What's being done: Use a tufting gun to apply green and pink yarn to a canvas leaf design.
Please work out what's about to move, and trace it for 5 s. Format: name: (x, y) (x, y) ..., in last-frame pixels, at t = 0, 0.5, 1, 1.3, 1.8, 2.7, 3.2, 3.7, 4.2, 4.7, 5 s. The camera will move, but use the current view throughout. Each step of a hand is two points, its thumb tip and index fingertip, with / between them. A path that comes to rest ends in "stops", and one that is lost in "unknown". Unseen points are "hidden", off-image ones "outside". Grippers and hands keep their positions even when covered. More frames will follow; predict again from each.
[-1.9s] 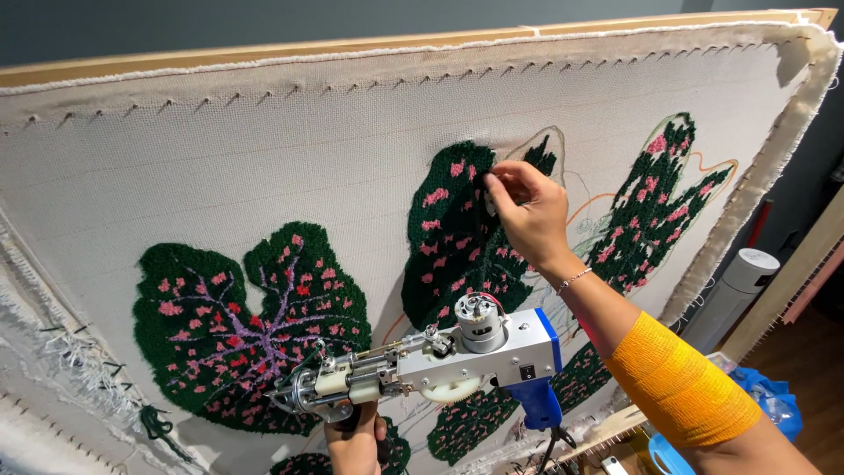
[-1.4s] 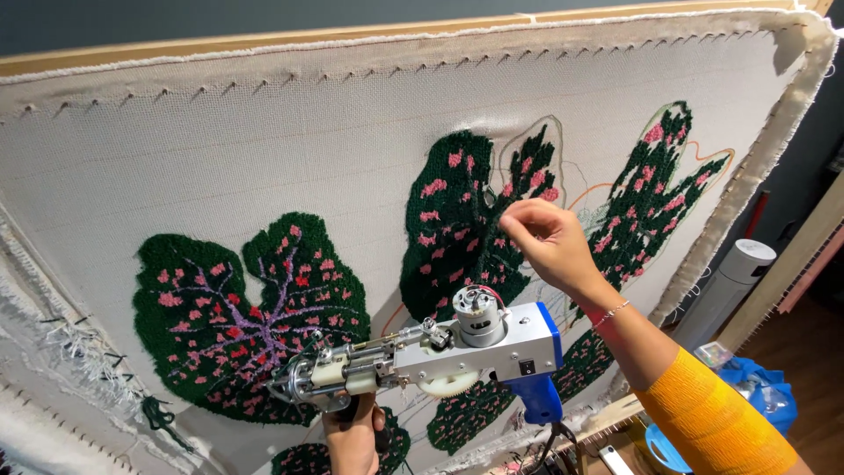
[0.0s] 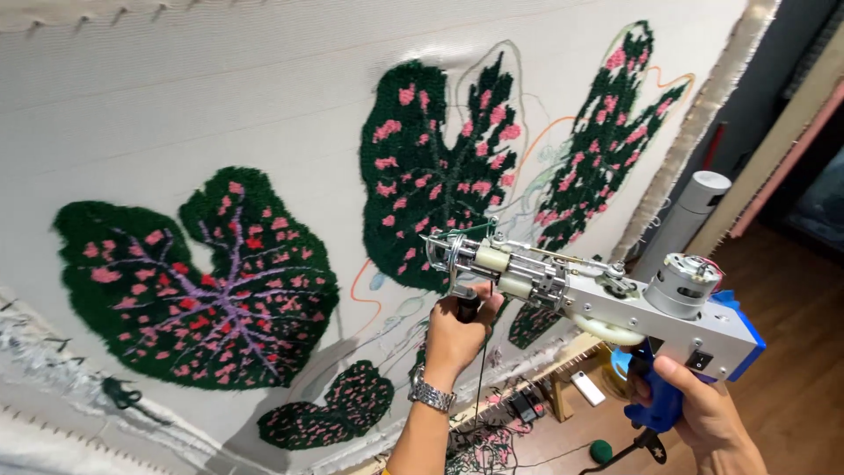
white and blue tufting gun: (620, 310) (652, 317) (657, 281) (660, 232) (651, 221) (586, 210) (582, 204) (597, 201) (587, 206) (597, 196) (644, 198)
left hand: (500, 298)/(493, 295) (518, 298)/(513, 298) (531, 265)/(518, 267) (528, 216)/(520, 213) (525, 210)/(521, 216) (491, 180)/(491, 209) (488, 168)/(489, 187) (492, 168)/(494, 168) (486, 175)/(489, 171) (490, 160)/(486, 180) (514, 173)/(515, 162)
right hand: (662, 361)/(642, 346) (696, 368)/(673, 350) (682, 354)/(668, 335) (680, 309)/(669, 291) (669, 300)/(657, 285) (586, 275)/(590, 271) (579, 276)/(581, 268) (594, 266)/(588, 253) (585, 278)/(583, 258) (590, 269)/(591, 269) (654, 283)/(632, 266)

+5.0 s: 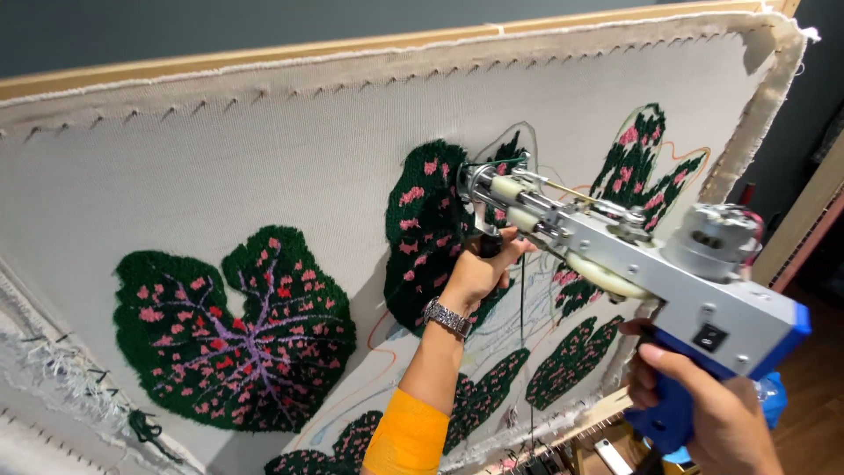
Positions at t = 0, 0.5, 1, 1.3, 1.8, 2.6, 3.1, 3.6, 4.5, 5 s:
white and blue tufting gun: (640, 268) (675, 289) (640, 289) (635, 286) (584, 286) (595, 271) (650, 283) (676, 290) (632, 287) (591, 279)
left hand: (520, 242)/(521, 232) (545, 264)/(551, 271) (529, 287)/(531, 294) (532, 284)/(528, 291) (500, 255)/(499, 266) (500, 237)/(498, 247) (537, 261)/(528, 256) (551, 264)/(544, 274) (532, 280)/(532, 287) (501, 251)/(499, 256)
right hand: (652, 349)/(633, 332) (702, 377)/(672, 356) (670, 373)/(648, 356) (664, 370)/(648, 354) (588, 355)/(579, 344) (593, 338)/(585, 324) (674, 366)/(647, 344) (694, 377)/(659, 352) (662, 372)/(640, 352) (595, 351)/(581, 340)

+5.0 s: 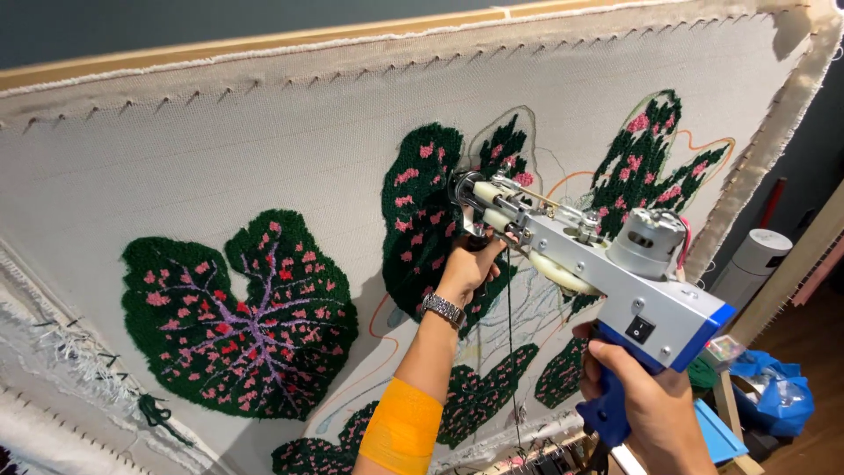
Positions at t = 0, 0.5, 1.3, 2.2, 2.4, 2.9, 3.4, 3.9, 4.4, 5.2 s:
white and blue tufting gun: (597, 270) (601, 264) (604, 256) (614, 239) (620, 236) (666, 250) (687, 264) (662, 268) (627, 267) (616, 253)
left hand: (506, 239)/(504, 245) (505, 229)/(499, 248) (506, 221)/(501, 235) (505, 201)/(502, 211) (506, 198)/(509, 205) (550, 227)/(553, 234) (562, 258)/(553, 258) (553, 276)/(547, 279) (532, 241)/(530, 247) (521, 223)/(511, 238)
right hand: (596, 345)/(583, 333) (595, 336)/(584, 330) (600, 332)/(595, 324) (610, 319)/(602, 309) (619, 314)/(608, 300) (691, 344)/(665, 319) (713, 358)/(676, 333) (700, 356)/(670, 337) (638, 347)/(627, 329) (616, 327)/(610, 319)

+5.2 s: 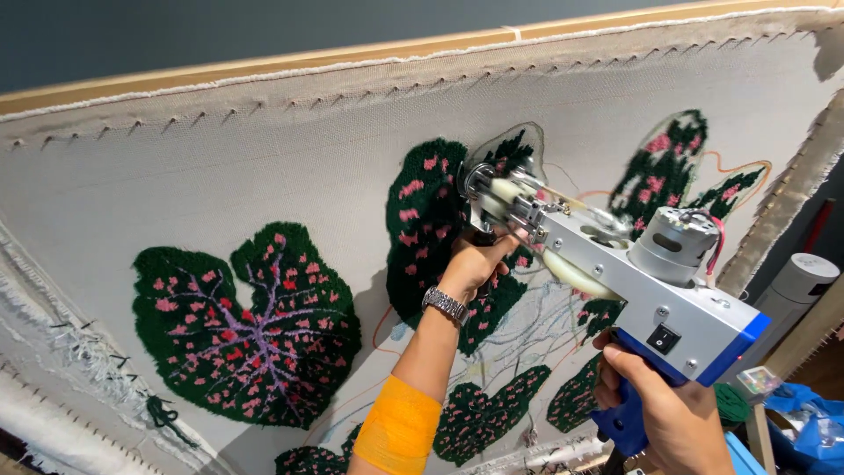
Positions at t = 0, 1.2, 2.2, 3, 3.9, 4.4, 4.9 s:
white and blue tufting gun: (617, 272) (673, 265) (666, 295) (624, 281) (632, 270) (666, 285) (707, 304)
left hand: (522, 237)/(513, 252) (552, 242)/(552, 252) (549, 295)/(545, 297) (524, 254)/(522, 253) (526, 234)/(525, 238) (544, 253)/(544, 246) (565, 261)/(573, 267)
right hand: (611, 351)/(607, 342) (700, 371)/(673, 344) (698, 395)/(671, 373) (623, 367)/(616, 344) (623, 351)/(617, 340) (684, 390)/(663, 361) (728, 411)/(695, 379)

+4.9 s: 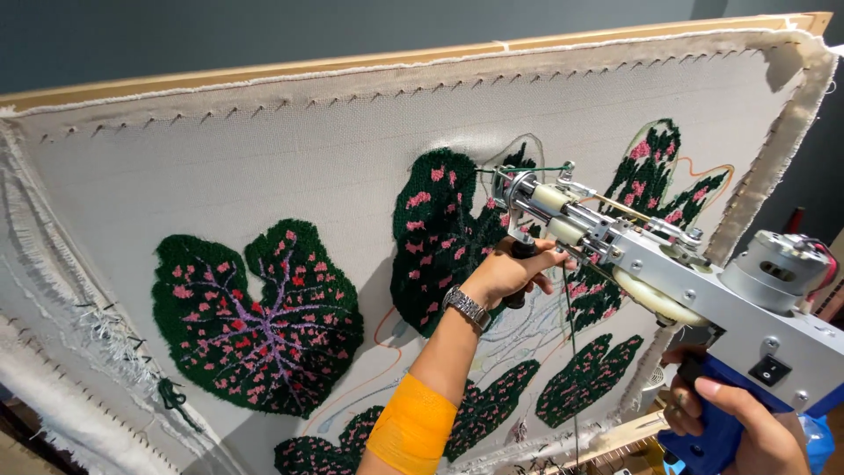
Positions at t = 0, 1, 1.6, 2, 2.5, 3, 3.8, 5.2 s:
white and blue tufting gun: (686, 288) (440, 317) (430, 377) (438, 393) (439, 396) (440, 396) (441, 395) (507, 381)
left hand: (561, 252)/(567, 257) (367, 377)/(370, 371) (345, 402)/(343, 405) (350, 409)/(348, 403) (353, 416)/(354, 424) (352, 419)/(349, 416) (346, 415)/(348, 421) (410, 415)/(404, 419)
right hand: (705, 383)/(676, 358) (529, 231)/(513, 229) (473, 216)/(483, 216) (467, 220)/(478, 217) (470, 222)/(481, 222) (491, 225)/(494, 220) (461, 232)/(472, 181) (649, 401)/(582, 373)

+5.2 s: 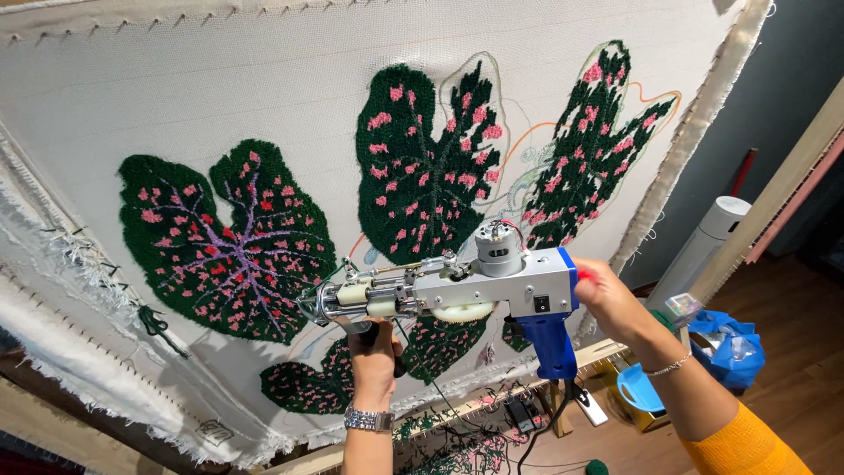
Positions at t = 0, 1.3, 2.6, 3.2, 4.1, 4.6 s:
white and blue tufting gun: (475, 290) (627, 335) (610, 338) (620, 366) (603, 302) (594, 289)
left hand: (389, 321)/(383, 325) (518, 333)/(517, 332) (512, 312)/(509, 313) (525, 322)/(517, 323) (517, 268)/(511, 271) (509, 258)/(504, 262)
right hand: (585, 279)/(536, 271) (684, 379)/(639, 372) (643, 388)/(620, 372) (625, 415)/(620, 397) (607, 346)/(597, 338) (599, 336)/(599, 338)

